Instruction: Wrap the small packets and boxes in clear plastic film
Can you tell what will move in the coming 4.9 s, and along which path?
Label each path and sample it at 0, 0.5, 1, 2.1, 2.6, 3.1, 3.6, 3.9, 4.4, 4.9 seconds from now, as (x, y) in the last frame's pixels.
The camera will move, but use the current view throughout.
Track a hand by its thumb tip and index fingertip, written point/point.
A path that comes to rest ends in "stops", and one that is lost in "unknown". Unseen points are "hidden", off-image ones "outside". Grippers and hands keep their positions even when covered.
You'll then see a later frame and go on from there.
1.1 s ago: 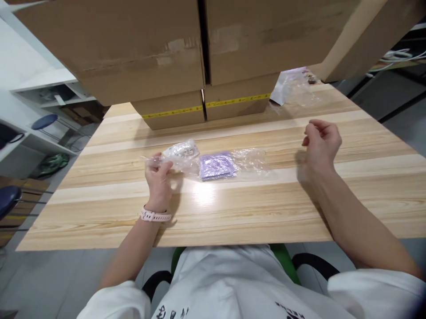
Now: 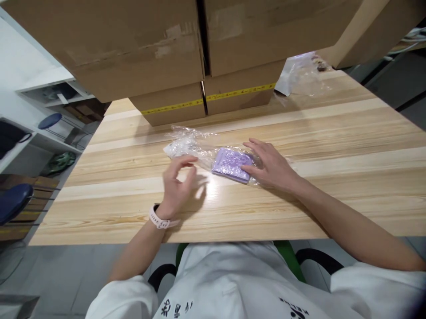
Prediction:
purple packets: (232, 165) (231, 175) (211, 180) (226, 173) (226, 173) (243, 174) (263, 164) (254, 173) (245, 167) (246, 174)
clear plastic film: (220, 159) (237, 185) (231, 188) (258, 178) (257, 170) (257, 170) (240, 179) (224, 158) (249, 140) (243, 162)
left hand: (196, 167)/(196, 160) (231, 193)/(233, 168) (210, 180)/(200, 154) (205, 181)/(200, 184) (193, 173)/(195, 168) (237, 185)/(236, 148) (223, 177)/(224, 177) (234, 148)/(225, 152) (236, 169)/(225, 135) (228, 179)/(236, 179)
right hand: (243, 163)/(242, 146) (240, 167)/(237, 162) (251, 158)/(249, 155) (273, 147)/(272, 146) (291, 137)/(286, 128) (247, 187)/(236, 149) (273, 164)/(277, 158) (261, 168)/(264, 165) (251, 167)/(257, 165) (246, 181)/(247, 146)

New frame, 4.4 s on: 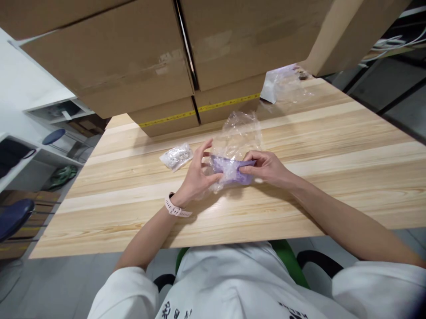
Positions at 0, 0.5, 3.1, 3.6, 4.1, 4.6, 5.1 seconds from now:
purple packets: (233, 171) (233, 178) hidden hidden (276, 76) stops
clear plastic film: (238, 146) (233, 166) hidden (264, 91) stops
small silver packets: (176, 157) (176, 157) (176, 157) (176, 157) (190, 158) (216, 180) (211, 167)
clear plastic film: (176, 157) (176, 157) (176, 157) (176, 157) (190, 158) (215, 178) (215, 166)
left hand: (226, 173)/(214, 142) (220, 184)/(227, 183) (217, 179)/(221, 180) (211, 180)/(217, 176) (183, 167)/(184, 158) (211, 182)/(209, 167) (182, 174)/(183, 163)
right hand: (238, 171)/(245, 169) (235, 184)/(233, 151) unknown

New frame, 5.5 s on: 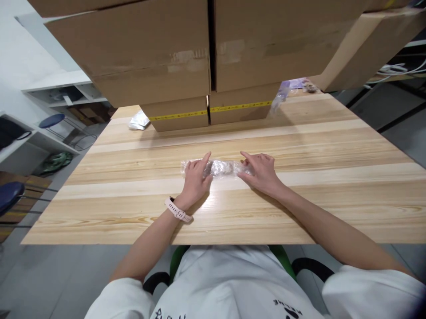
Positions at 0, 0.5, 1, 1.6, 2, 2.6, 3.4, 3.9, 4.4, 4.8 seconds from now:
small silver packets: (220, 167) (211, 174) (207, 170) (222, 177) (212, 185) (204, 178) (195, 170) (193, 164) (202, 171) (205, 172)
clear plastic film: (221, 167) (212, 174) (212, 185) (225, 193) (219, 189) (231, 178) (226, 168) (227, 171) (223, 166) (218, 169)
left hand: (209, 175)/(210, 153) (200, 166)/(201, 154) (213, 176)/(199, 149) (219, 180)/(210, 156) (223, 178)/(220, 175) (224, 190)/(224, 180) (185, 164)/(186, 161) (212, 171)/(208, 176) (166, 192)/(167, 189) (203, 180)/(203, 162)
right hand: (241, 171)/(238, 156) (228, 196)/(229, 203) (240, 176)/(240, 168) (231, 177)/(232, 183) (236, 171)/(235, 176) (243, 164)/(244, 158) (252, 160)/(254, 154) (251, 161)/(251, 155) (265, 157)/(265, 153) (282, 143)/(289, 134)

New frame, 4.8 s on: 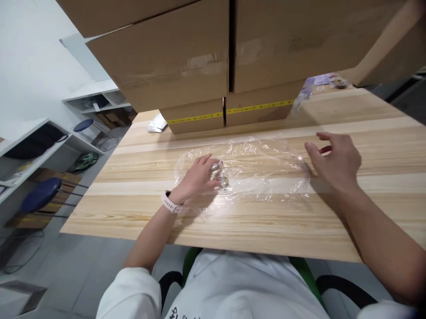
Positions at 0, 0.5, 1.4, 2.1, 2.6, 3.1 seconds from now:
small silver packets: (220, 175) (214, 168) (225, 166) (264, 176) (265, 181) (303, 171)
clear plastic film: (245, 173) (245, 173) (245, 173) (232, 171) (252, 167) (307, 149)
left hand: (219, 183)/(219, 164) (211, 175)/(211, 155) (218, 174)/(217, 156) (185, 202)/(183, 196) (215, 133)/(206, 135) (298, 142)/(290, 141)
right hand: (307, 145)/(315, 135) (215, 184)/(214, 176) (224, 157)/(225, 161) (264, 167)/(263, 170) (265, 170)/(263, 174) (300, 154)/(294, 158)

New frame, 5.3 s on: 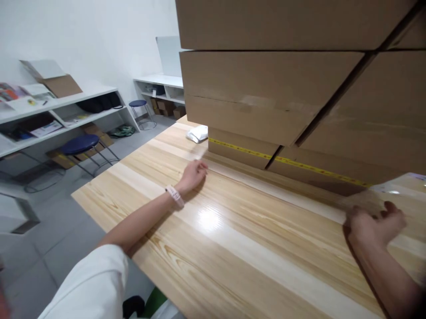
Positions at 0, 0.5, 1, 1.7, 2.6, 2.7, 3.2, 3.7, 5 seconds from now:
green and silver foil sachets: (198, 134) (203, 135) (182, 159) (241, 198) (260, 235) (262, 234) (244, 276) (259, 246) (268, 268)
clear plastic film: (198, 134) (203, 135) (182, 159) (241, 198) (258, 236) (259, 236) (242, 276) (251, 238) (256, 254)
small red box in clear film: hidden hidden (197, 162) (263, 218) (285, 207) stops
left hand: (207, 172)/(208, 169) (207, 137)/(203, 130) (178, 170)/(180, 159) (222, 206)/(233, 191) (253, 249)/(250, 217) (254, 251)/(250, 219) (236, 210)/(230, 203) (212, 180)/(208, 176) (240, 233)/(245, 235)

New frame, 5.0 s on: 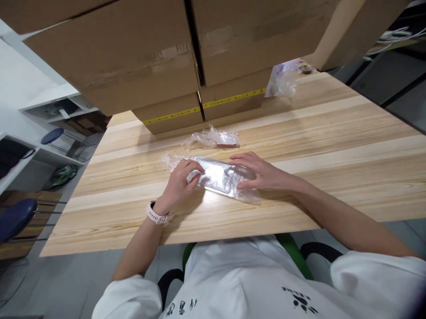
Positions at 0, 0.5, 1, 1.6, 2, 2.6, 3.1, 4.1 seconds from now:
green and silver foil sachets: (218, 177) (212, 173) (210, 178) (230, 182) (224, 182) (230, 185) (231, 180) (263, 170)
clear plastic film: (213, 177) (208, 175) (196, 184) (212, 187) (208, 197) (220, 190) (213, 189) (223, 193)
left hand: (199, 173)/(204, 172) (202, 185)/(205, 188) (180, 208)/(189, 211) (159, 213)/(167, 217) (191, 217)/(202, 212) (215, 221)/(223, 212) (226, 194)/(235, 181) (188, 182)/(190, 184)
right hand: (234, 187)/(226, 166) (222, 205)/(221, 205) (222, 196)/(215, 178) (244, 169)/(241, 167) (226, 200)/(228, 198) (275, 156)/(267, 153) (239, 176)/(236, 160) (270, 162)/(260, 159)

